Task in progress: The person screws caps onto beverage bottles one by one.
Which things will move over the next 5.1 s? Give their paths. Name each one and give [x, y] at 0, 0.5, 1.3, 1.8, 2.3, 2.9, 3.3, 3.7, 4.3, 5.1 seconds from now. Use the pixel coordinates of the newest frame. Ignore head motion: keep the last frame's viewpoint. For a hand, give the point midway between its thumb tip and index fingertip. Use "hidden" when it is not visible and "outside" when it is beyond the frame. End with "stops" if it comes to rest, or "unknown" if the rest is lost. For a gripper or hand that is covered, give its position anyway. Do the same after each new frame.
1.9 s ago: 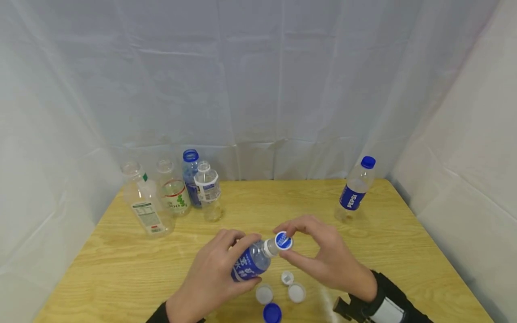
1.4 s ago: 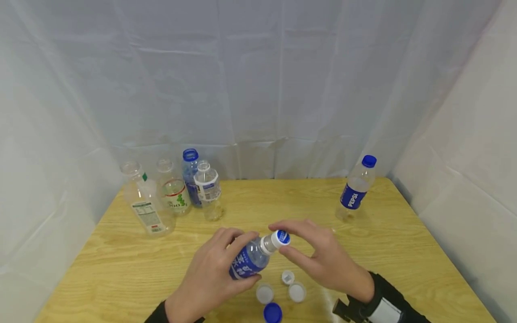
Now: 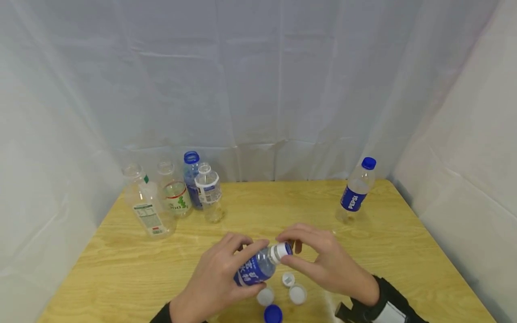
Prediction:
white cap with blue printed top: [284, 250] [284, 250] [285, 255] [283, 254] [284, 256] [283, 260] [281, 261] [284, 258] [287, 260] [289, 261]
left hand: [260, 260] [262, 260] [264, 261] [263, 262] [262, 263] [261, 264] [261, 266] [263, 267] [267, 267] [268, 267]
right hand: [272, 245] [275, 246] [277, 258] [273, 251] [274, 254] [273, 260] [271, 260] [273, 258] [278, 255] [278, 262]

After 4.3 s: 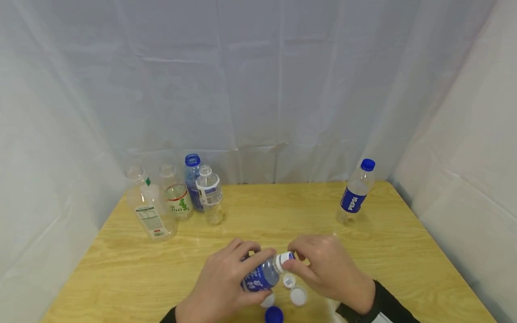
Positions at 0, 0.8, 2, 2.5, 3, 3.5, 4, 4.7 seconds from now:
clear bottle with blue and white label: [258, 276] [260, 276] [259, 274] [258, 273] [261, 274] [260, 273] [262, 267] [320, 222]
white cap with blue printed top: [288, 260] [290, 261] [289, 262] [288, 258] [291, 262] [291, 261] [290, 253] [349, 200]
left hand: [268, 268] [269, 268] [268, 266] [268, 263] [270, 265] [269, 264] [271, 259] [260, 247]
right hand: [279, 255] [279, 262] [277, 261] [276, 255] [278, 260] [277, 258] [277, 249] [331, 198]

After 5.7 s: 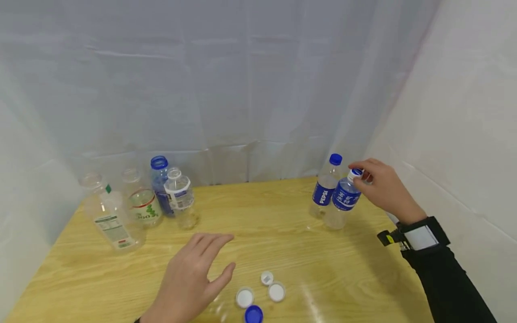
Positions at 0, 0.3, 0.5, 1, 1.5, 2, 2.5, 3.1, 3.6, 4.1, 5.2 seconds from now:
left hand: [228, 249] [229, 249] [229, 250] [229, 249] [229, 249] [230, 251] [230, 252] [230, 253] [224, 248] [187, 208] [170, 190]
right hand: [342, 173] [341, 176] [342, 176] [341, 175] [336, 177] [303, 203] [281, 228] [265, 253] [263, 258] [264, 261] [269, 268]

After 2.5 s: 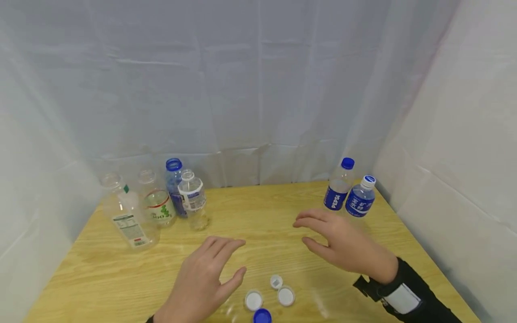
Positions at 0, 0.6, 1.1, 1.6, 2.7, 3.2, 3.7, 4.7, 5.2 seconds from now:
clear tea bottle with black and white label: [193, 200] [193, 200] [193, 200] [193, 200] [193, 199] [193, 199] [195, 198] [204, 217] [213, 232]
left hand: [240, 253] [239, 254] [234, 249] [199, 209] [183, 191] [184, 194] [188, 194] [199, 212] [209, 227]
right hand: [290, 231] [274, 256] [273, 261] [274, 264] [279, 271] [279, 271] [277, 272] [274, 276] [274, 275]

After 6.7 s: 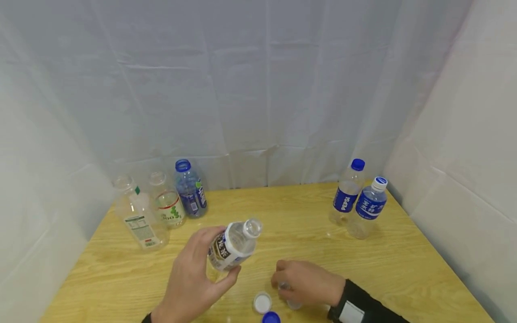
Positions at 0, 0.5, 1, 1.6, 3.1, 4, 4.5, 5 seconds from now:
clear tea bottle with black and white label: [229, 249] [231, 250] [237, 254] [246, 256] [254, 263] [259, 265] stops
small white cap: [284, 286] [284, 287] [290, 262] [297, 243] [285, 247] [290, 248] [288, 249] [292, 254]
left hand: [225, 245] [227, 246] [233, 250] [240, 254] [248, 259] [253, 262] [252, 262] [255, 266]
right hand: [268, 287] [270, 289] [275, 264] [284, 242] [275, 248] [276, 246] [280, 250] [282, 255]

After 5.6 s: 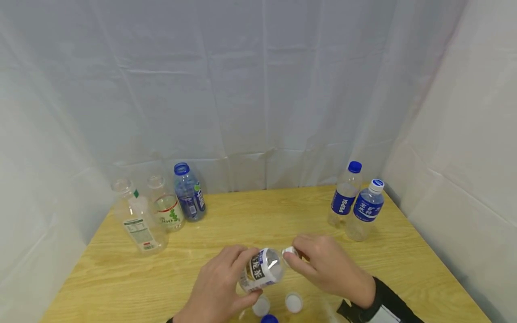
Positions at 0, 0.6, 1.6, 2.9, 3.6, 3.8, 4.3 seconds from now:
clear tea bottle with black and white label: [259, 270] [261, 270] [262, 263] [337, 217] [343, 214] stops
small white cap: [291, 254] [293, 257] [293, 247] [348, 193] [354, 188] stops
left hand: [254, 268] [255, 268] [257, 261] [246, 256] stops
right hand: [284, 254] [280, 257] [280, 246] [333, 191] [340, 187] stops

